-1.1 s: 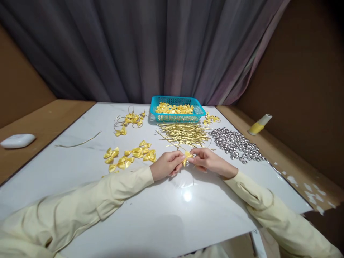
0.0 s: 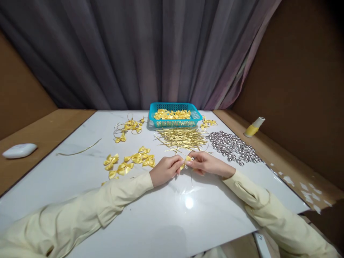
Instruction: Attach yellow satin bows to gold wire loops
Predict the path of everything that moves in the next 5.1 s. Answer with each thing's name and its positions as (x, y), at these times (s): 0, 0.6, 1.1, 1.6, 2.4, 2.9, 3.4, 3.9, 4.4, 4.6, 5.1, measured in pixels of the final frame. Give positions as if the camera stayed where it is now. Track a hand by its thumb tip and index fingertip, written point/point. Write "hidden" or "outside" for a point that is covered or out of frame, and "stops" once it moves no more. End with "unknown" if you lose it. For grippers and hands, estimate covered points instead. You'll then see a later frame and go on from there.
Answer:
yellow satin bow with gold tie: (186, 162) (186, 165) (185, 164) (186, 165) (185, 165) (186, 163) (186, 163) (187, 163) (187, 163) (186, 163) (186, 153)
left hand: (185, 161)/(182, 170) (185, 164)/(181, 172) (186, 162)/(182, 170) (185, 162)/(181, 171) (185, 160)/(179, 170) (185, 160)/(180, 169) (184, 160)/(180, 169) (185, 162)/(180, 172) (185, 162)/(181, 171) (185, 161)/(181, 171) (185, 160)/(186, 154)
right hand: (187, 165)/(190, 168) (185, 169)/(190, 172) (187, 165)/(194, 172) (187, 171)/(193, 172) (187, 162)/(193, 169) (188, 165)/(193, 168) (186, 164)/(192, 168) (185, 172)/(190, 170) (187, 171)/(192, 170) (188, 168)/(192, 169) (187, 155)/(194, 161)

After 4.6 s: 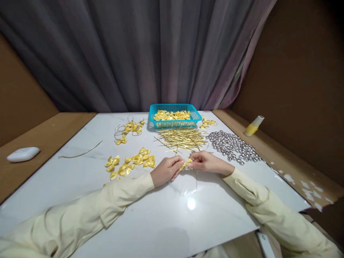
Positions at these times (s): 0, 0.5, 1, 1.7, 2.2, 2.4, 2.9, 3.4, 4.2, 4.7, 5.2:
yellow satin bow with gold tie: (186, 163) (186, 153) (183, 155) (182, 155) (182, 155) (182, 155) (182, 157) (179, 154) (178, 152) (177, 151) (176, 179)
left hand: (185, 161)/(182, 171) (185, 160)/(186, 154) (187, 156)/(190, 162) (186, 156)/(189, 160) (186, 155)/(187, 160) (185, 155)/(186, 160) (185, 155)/(184, 163) (183, 151)/(183, 158) (179, 150)/(180, 156) (178, 147)/(178, 153) (179, 176)/(177, 188)
right hand: (188, 168)/(193, 168) (187, 155)/(194, 160) (184, 168)/(188, 165) (186, 157)/(190, 160) (186, 155)/(190, 161) (186, 157)/(190, 161) (187, 166)/(194, 172) (190, 153)/(191, 155) (215, 155)/(207, 154) (204, 164)/(197, 165) (198, 139)/(195, 138)

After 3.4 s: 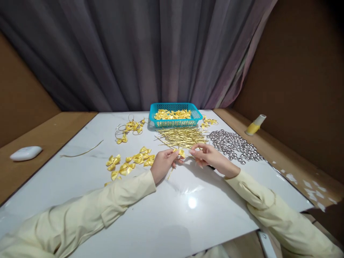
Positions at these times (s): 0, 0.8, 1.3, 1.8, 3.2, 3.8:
yellow satin bow with gold tie: (180, 153) (179, 152) (178, 151) (177, 178) (170, 165) hidden
left hand: (183, 151)/(183, 157) (180, 149)/(181, 155) (178, 147)/(179, 153) (180, 175)/(178, 188) (169, 163)/(170, 153) (171, 170)/(176, 155)
right hand: (190, 152)/(191, 154) (216, 155)/(208, 153) (205, 164)/(198, 165) (199, 138)/(195, 137) (187, 134)/(185, 136) (171, 143)/(169, 142)

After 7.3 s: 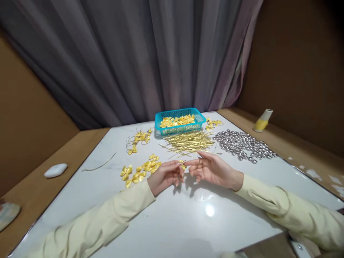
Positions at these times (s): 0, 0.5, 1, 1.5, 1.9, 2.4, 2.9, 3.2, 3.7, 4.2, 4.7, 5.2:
gold wire loop: (183, 163) (179, 159) (183, 161) (190, 176) (191, 178) (191, 184) (191, 187) (192, 188) (192, 187) (191, 183) stops
left hand: (181, 165)/(182, 169) (179, 164)/(181, 165) (182, 165)/(182, 169) (188, 175)/(186, 179) (190, 178)/(189, 183) (192, 184)/(190, 190) (193, 184)/(190, 191) (193, 186)/(191, 191) (193, 185)/(191, 191) (193, 182)/(191, 189) stops
right hand: (197, 154)/(186, 164) (203, 167)/(189, 155) (197, 160)/(191, 153) (197, 175)/(200, 176) (194, 177)/(192, 177) (193, 186)/(194, 188) (194, 188)/(195, 193) (194, 187)/(196, 192) (193, 188)/(194, 191) (194, 181)/(194, 186) (197, 182)/(194, 187) (193, 180)/(194, 185)

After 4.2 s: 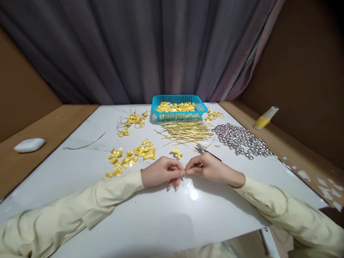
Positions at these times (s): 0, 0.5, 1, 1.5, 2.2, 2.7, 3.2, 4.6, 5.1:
gold wire loop: (185, 174) (185, 174) (186, 173) (186, 172) (188, 179) (186, 166) (183, 168) (183, 179) (183, 180)
left hand: (188, 173)/(184, 179) (186, 173)/(183, 179) (187, 171)/(184, 177) (185, 162)/(185, 169) (188, 175)/(187, 182) (185, 163)/(183, 172) (182, 163)/(183, 165) (181, 172)/(184, 179) (182, 173)/(184, 181)
right hand: (188, 172)/(187, 177) (191, 173)/(187, 178) (187, 171)/(188, 176) (192, 173)/(192, 173) (191, 179)/(191, 179) (190, 165)/(185, 164) (190, 165)/(184, 164) (188, 175)/(187, 177) (188, 175)/(186, 179)

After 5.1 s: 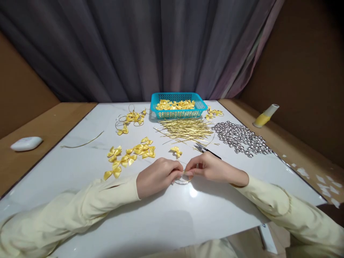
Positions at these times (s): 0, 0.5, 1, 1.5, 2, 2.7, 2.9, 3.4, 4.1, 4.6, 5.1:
yellow satin bow with gold tie: (176, 152) (176, 152) (176, 152) (175, 155) (166, 166) (184, 157) (184, 159) (186, 160) (189, 158) (191, 156) (194, 157)
gold wire loop: (183, 178) (182, 178) (184, 175) (185, 166) (186, 168) (189, 164) stops
left hand: (181, 172)/(183, 179) (181, 172)/(182, 179) (180, 158)/(183, 160) (176, 153)/(178, 152) (168, 159)/(168, 161) (180, 152)/(183, 153) (181, 155)/(186, 155) (187, 154)/(189, 154) (191, 162)/(184, 163) (189, 160)/(183, 164) (190, 159)/(188, 165)
right hand: (187, 173)/(186, 177) (188, 172)/(186, 177) (188, 169)/(186, 178) (189, 161)/(188, 168) (190, 163)/(188, 171) (193, 159)/(189, 162) (192, 161)/(188, 164) (193, 160)/(190, 166) (199, 158)/(196, 166) (198, 157)/(197, 163) (196, 163)/(199, 149)

